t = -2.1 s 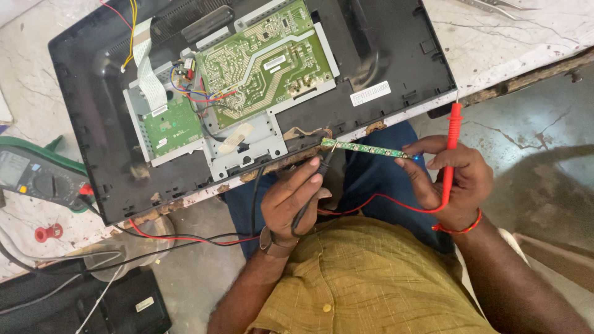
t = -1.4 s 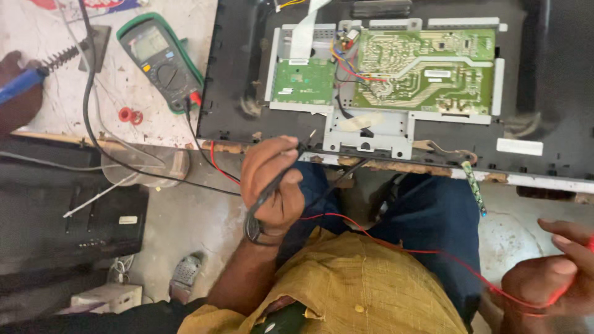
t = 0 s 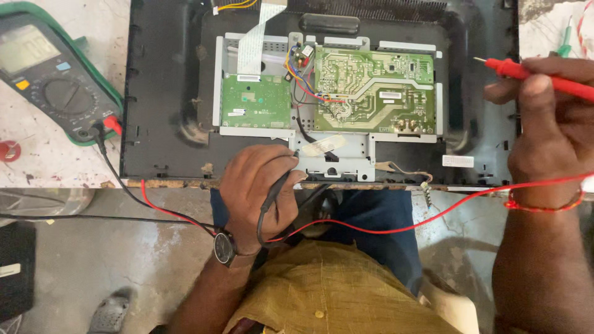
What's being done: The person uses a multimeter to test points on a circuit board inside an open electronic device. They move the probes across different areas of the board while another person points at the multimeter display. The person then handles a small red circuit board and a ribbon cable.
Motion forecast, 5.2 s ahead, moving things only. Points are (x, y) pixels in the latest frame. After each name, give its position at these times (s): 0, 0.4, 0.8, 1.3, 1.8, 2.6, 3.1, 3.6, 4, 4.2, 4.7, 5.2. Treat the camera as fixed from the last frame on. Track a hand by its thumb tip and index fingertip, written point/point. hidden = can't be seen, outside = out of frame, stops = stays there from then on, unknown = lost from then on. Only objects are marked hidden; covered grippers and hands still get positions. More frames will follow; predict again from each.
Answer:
red multimeter probe: (538, 79) (499, 62) (484, 50) (459, 57) (443, 57) (414, 58) (427, 46) (393, 62) (421, 39) (426, 40) (418, 47) (411, 53)
black multimeter probe: (276, 188) (276, 186) (273, 189) (274, 190) (277, 189) (291, 194) (282, 185) (272, 173) (283, 172) (290, 181) (291, 188) (291, 192)
left hand: (296, 167)/(291, 162) (294, 168)/(293, 161) (294, 166)/(291, 161) (297, 166)/(290, 160) (297, 166)/(294, 160) (313, 171)/(296, 161) (299, 166)/(297, 161) (295, 156)/(295, 155) (302, 155)/(298, 153) (310, 159)/(300, 149) (312, 163)/(293, 154) (309, 166)/(294, 157)
right hand: (535, 88)/(526, 82) (490, 51)/(474, 57) (472, 41)/(459, 48) (445, 52)/(435, 62) (424, 52)/(421, 58) (395, 71)/(401, 77) (410, 46)/(419, 55) (400, 52)/(409, 62) (393, 42)/(398, 51) (370, 34)/(376, 42) unknown

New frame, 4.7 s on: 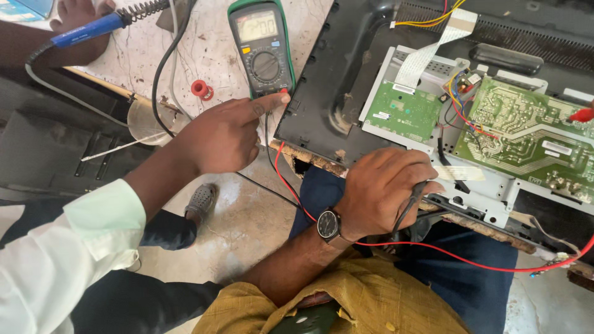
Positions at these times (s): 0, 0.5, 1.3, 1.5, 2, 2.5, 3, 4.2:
red multimeter probe: outside (591, 119) outside outside outside outside outside outside

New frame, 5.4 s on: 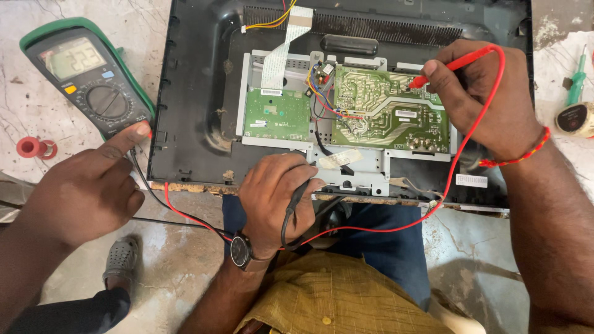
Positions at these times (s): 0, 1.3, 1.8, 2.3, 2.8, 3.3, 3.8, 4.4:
red multimeter probe: (450, 67) (433, 77) (444, 63) (440, 69) (446, 65) (430, 74) (436, 74) (443, 73)
black multimeter probe: (297, 198) (314, 205) (295, 201) (294, 201) (296, 203) (308, 207) (282, 200) (292, 203)
left hand: (318, 176)/(310, 168) (332, 183)/(319, 174) (317, 181)/(306, 172) (315, 181)/(306, 172) (317, 183)/(306, 174) (320, 189)/(309, 179) (303, 181)/(304, 178) (313, 185)/(305, 177)
right hand: (427, 65)/(428, 75) (424, 61)/(425, 65) (425, 61)/(424, 72) (421, 63)/(419, 78) (430, 66)/(428, 75) (407, 66)/(408, 80) unknown

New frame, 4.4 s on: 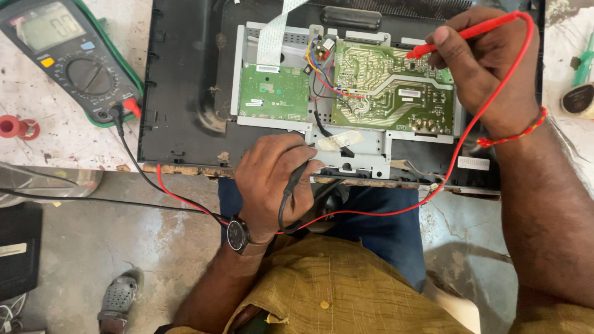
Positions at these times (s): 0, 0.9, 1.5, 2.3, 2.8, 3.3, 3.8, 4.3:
red multimeter probe: (459, 36) (445, 45) (469, 36) (465, 36) (464, 39) stops
black multimeter probe: (295, 178) (305, 187) (295, 182) (296, 180) (297, 179) (295, 179) stops
right hand: (440, 31)/(437, 42) (457, 31)/(447, 45) (447, 25)/(441, 42) (443, 32)/(437, 49) (443, 33)/(436, 46) (443, 32)/(436, 45) (443, 35)/(436, 49) (441, 38)/(436, 44)

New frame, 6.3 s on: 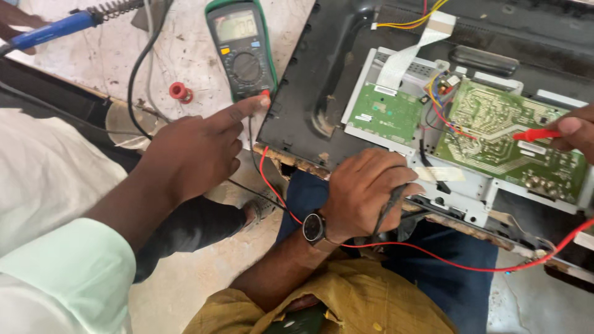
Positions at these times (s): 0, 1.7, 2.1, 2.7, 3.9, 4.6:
red multimeter probe: (552, 134) hidden hidden outside outside outside
black multimeter probe: (391, 201) (399, 204) (411, 215) (378, 189) stops
left hand: (414, 186)/(408, 175) (217, 153)/(215, 157) (430, 203)/(421, 189) (397, 178)/(402, 174) (406, 179)/(404, 176) (403, 180)/(401, 175)

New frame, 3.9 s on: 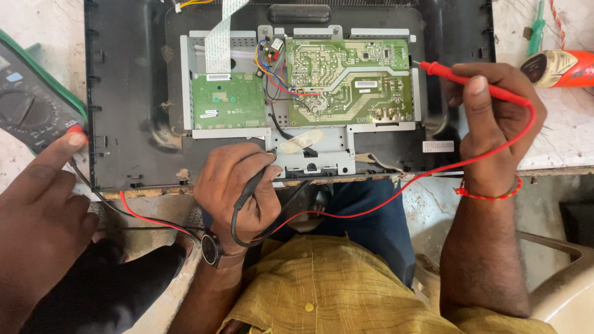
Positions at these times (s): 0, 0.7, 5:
red multimeter probe: (473, 84) (456, 80) hidden
black multimeter probe: (251, 187) (247, 190) (263, 196)
right hand: (472, 77)/(459, 79) (445, 75)/(446, 68) unknown

